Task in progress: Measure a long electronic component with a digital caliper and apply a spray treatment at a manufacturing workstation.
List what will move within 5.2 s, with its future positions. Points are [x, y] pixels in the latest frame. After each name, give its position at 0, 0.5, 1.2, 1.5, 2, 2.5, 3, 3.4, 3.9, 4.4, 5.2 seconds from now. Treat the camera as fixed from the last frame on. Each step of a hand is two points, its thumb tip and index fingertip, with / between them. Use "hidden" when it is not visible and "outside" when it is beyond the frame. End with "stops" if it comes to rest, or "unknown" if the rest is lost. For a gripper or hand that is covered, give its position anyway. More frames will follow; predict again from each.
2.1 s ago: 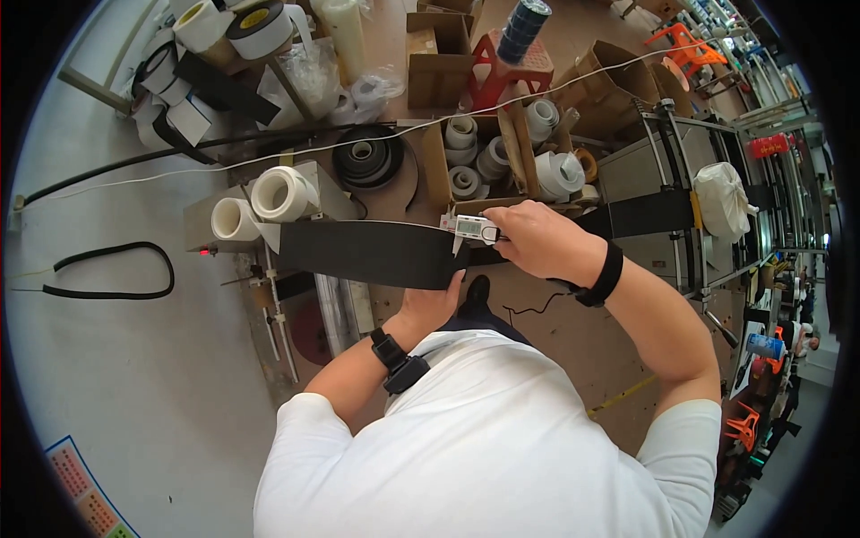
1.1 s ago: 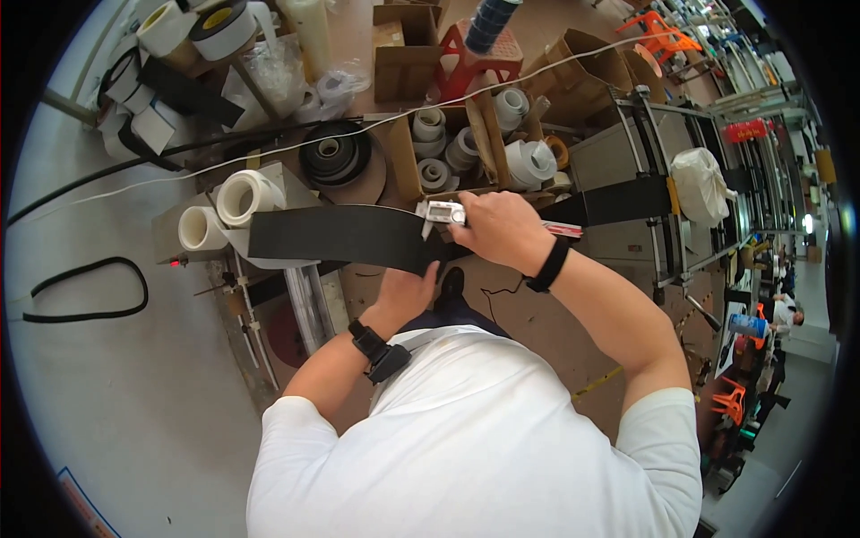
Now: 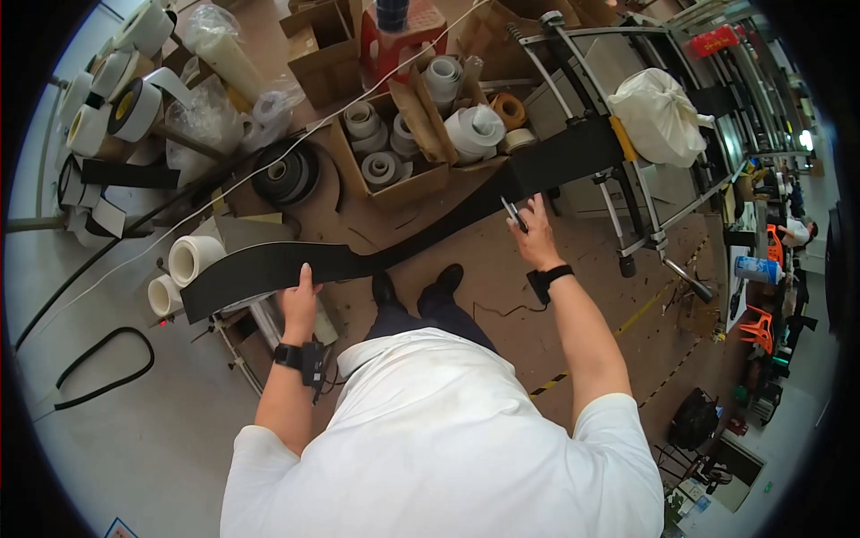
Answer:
digital caliper: [515, 215] [512, 194] [505, 221] [557, 229] [458, 252] [421, 212] [429, 244] [431, 236] [430, 233] [470, 225] [516, 182]
long black foam strip: [363, 264] [322, 269] [413, 223] [481, 211] [407, 260] [406, 276] [400, 287] [396, 290] [394, 281] [397, 292] [405, 279]
left hand: [303, 267]/[307, 265] [323, 271]/[339, 296] [413, 257]/[401, 255] [463, 230]/[465, 224] [353, 296]/[330, 295] [362, 320]/[348, 310] [359, 320]/[358, 299] [359, 321]/[363, 289] [355, 318]/[357, 286] [348, 333]/[343, 320] [349, 332]/[349, 311]
right hand: [511, 218]/[520, 214] [507, 201]/[511, 183] [511, 223]/[496, 189] [527, 230]/[521, 206] [467, 275]/[474, 239] [449, 250]/[442, 186] [473, 274]/[449, 214] [477, 254]/[448, 197] [471, 253]/[445, 195] [495, 253]/[487, 191] [549, 205]/[540, 157]

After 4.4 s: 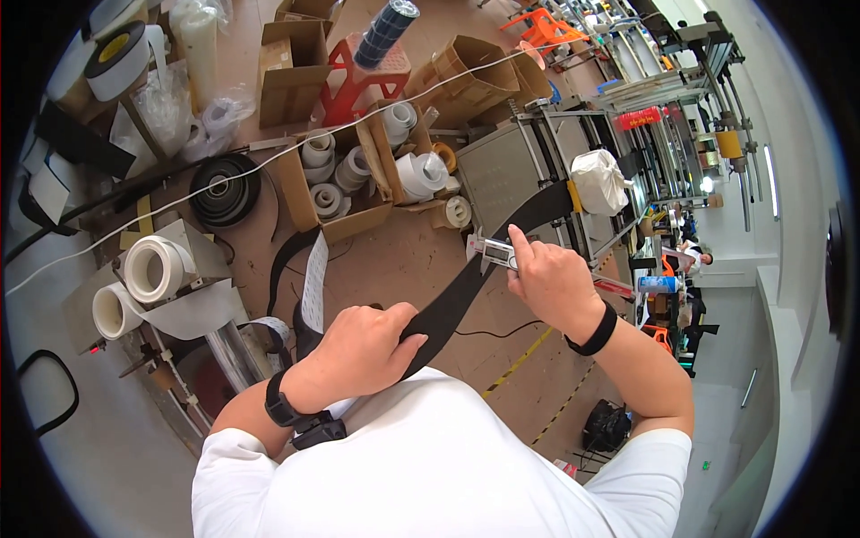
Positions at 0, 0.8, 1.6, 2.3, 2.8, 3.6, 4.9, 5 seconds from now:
digital caliper: [500, 253] [514, 225] [534, 214] [533, 161] [512, 203] [417, 276] stops
long black foam strip: [450, 304] [452, 294] [400, 296] [437, 323] [454, 291] [398, 310] [390, 319] [390, 319]
left hand: [418, 341]/[409, 330] [410, 342]/[409, 323] [304, 349]/[285, 337] [400, 358]/[379, 347] [400, 313]/[381, 306] [379, 334]/[368, 330] [372, 334]/[370, 317] [372, 334]/[370, 317]
right hand: [517, 273]/[518, 230] [538, 242]/[535, 209] [552, 235]/[548, 196] [520, 195]/[524, 188] [513, 244]/[517, 226] [447, 285]/[433, 250] [442, 288]/[425, 250] [442, 289]/[424, 251]

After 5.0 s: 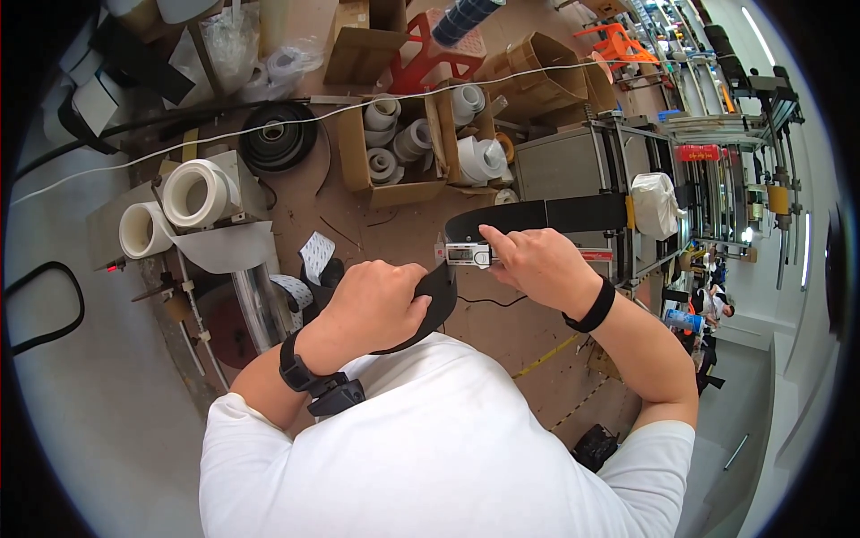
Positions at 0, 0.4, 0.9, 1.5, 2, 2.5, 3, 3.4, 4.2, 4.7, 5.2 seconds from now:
digital caliper: [470, 254] [472, 262] [419, 296] [392, 300] [391, 297] [449, 241] [554, 309] [621, 327] [631, 202] [617, 201] [623, 203]
long black foam strip: [439, 289] [441, 291] [448, 239] [419, 247] [435, 242] [485, 225] [468, 222] [552, 201] [589, 225] [593, 227] [596, 229]
left hand: [421, 300]/[422, 282] [424, 307]/[423, 289] [384, 327]/[364, 319] [361, 340]/[341, 333] [359, 336]/[347, 318] [325, 312]/[312, 297] [349, 257]/[335, 233] [557, 196]/[546, 181] [589, 219]/[576, 214] [592, 223]/[580, 220] [594, 224]/[582, 220]
right hand: [498, 270]/[489, 228] [486, 281]/[488, 233] [448, 316]/[441, 273] [426, 313]/[413, 268] [417, 318]/[412, 271] [450, 265]/[473, 258] [549, 320]/[553, 316] [617, 336]/[625, 325] [631, 219]/[644, 215] [633, 213]/[633, 199] [644, 218]/[635, 192]

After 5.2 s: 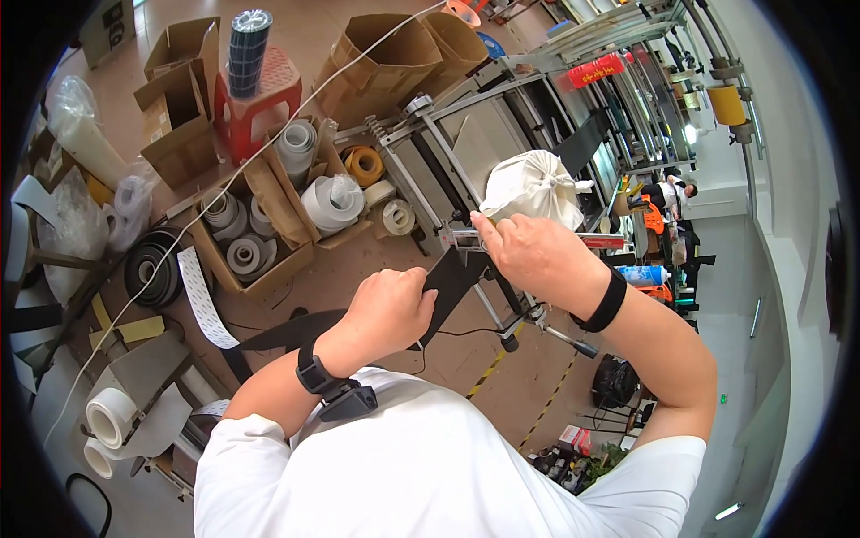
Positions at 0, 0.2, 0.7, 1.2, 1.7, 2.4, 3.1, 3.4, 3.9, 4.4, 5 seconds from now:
digital caliper: [468, 241] [469, 238] [468, 237] [464, 202] [581, 365] [698, 298] [619, 138] [580, 115] [575, 121] stops
long black foam strip: [447, 282] [450, 281] [451, 278] [424, 280] [421, 255] [421, 255] [550, 139] [549, 141] [555, 145] [564, 144] [574, 147]
left hand: [430, 295]/[411, 299] [431, 294]/[411, 298] [430, 296]/[411, 298] [402, 294]/[387, 290] [389, 248]/[378, 250] [662, 154]/[645, 139] [547, 135]/[527, 127] [546, 136]/[528, 131] [546, 139]/[530, 135] [550, 141]/[531, 137] [555, 143]/[537, 138]
right hand: [509, 248]/[482, 215] [506, 246]/[487, 211] [497, 247]/[485, 210] [478, 224]/[491, 215] [584, 395]/[594, 358] [691, 314]/[700, 295] [618, 148]/[625, 145] [585, 125]/[588, 121] stops

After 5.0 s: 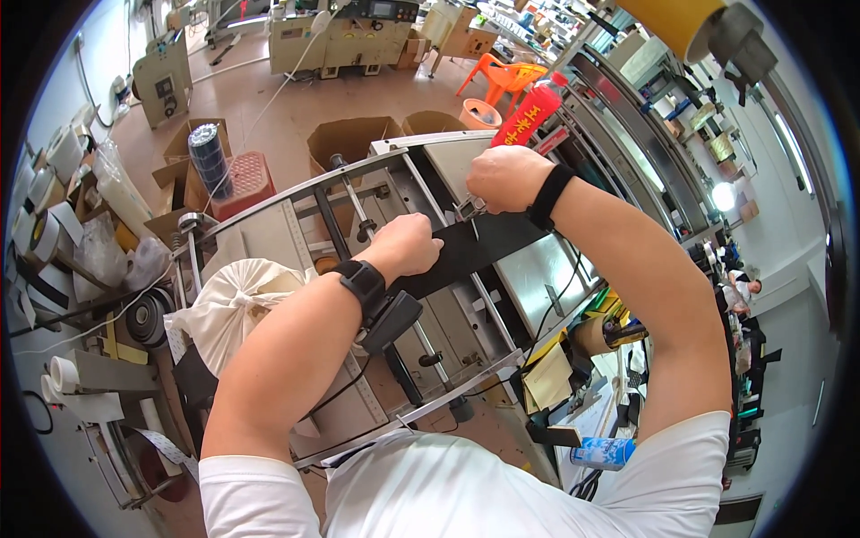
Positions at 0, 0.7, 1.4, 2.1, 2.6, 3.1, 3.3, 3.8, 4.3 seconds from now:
digital caliper: [472, 208] [470, 207] [472, 175] [648, 328] outside outside outside outside outside
long black foam strip: [465, 247] [474, 245] [473, 241] [436, 263] stops
left hand: [440, 247]/[420, 242] [450, 254]/[433, 245] [450, 261]/[425, 242] [419, 214]/[407, 197] outside outside outside outside outside
right hand: [498, 205]/[495, 194] [502, 208]/[500, 191] [493, 175]/[494, 170] [617, 394]/[627, 370] outside outside outside outside outside

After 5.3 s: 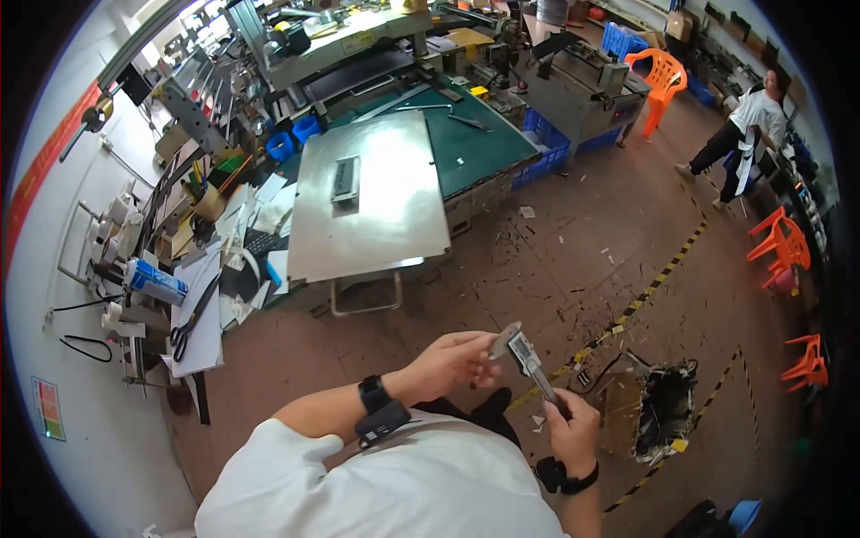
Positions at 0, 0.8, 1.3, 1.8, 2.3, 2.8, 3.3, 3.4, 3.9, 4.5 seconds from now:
digital caliper: [527, 358] [484, 142] [461, 129] [466, 131] [466, 131] [466, 131] [466, 131] [466, 131] [466, 131] hidden
blue and white spray can: [156, 282] [156, 282] [156, 282] [156, 282] [156, 282] [149, 281] [139, 284] [132, 280] [397, 199] [459, 119]
left hand: [485, 343]/[502, 346] [384, 300]/[393, 304] [347, 317]/[364, 308] [325, 327]/[350, 315] [275, 324]/[296, 323] [166, 300]/[163, 303] [143, 277]/[137, 282] [129, 283]/[130, 280] [356, 280]/[327, 264] [308, 270]/[321, 272]
right hand: [548, 404]/[555, 392] [524, 168]/[519, 157] [501, 150]/[494, 140] [530, 167]/[523, 158] [422, 266]/[412, 248] [374, 327]/[365, 301] [420, 289]/[414, 264] [422, 273]/[415, 244] [397, 186]/[416, 113] [453, 124]/[459, 80]

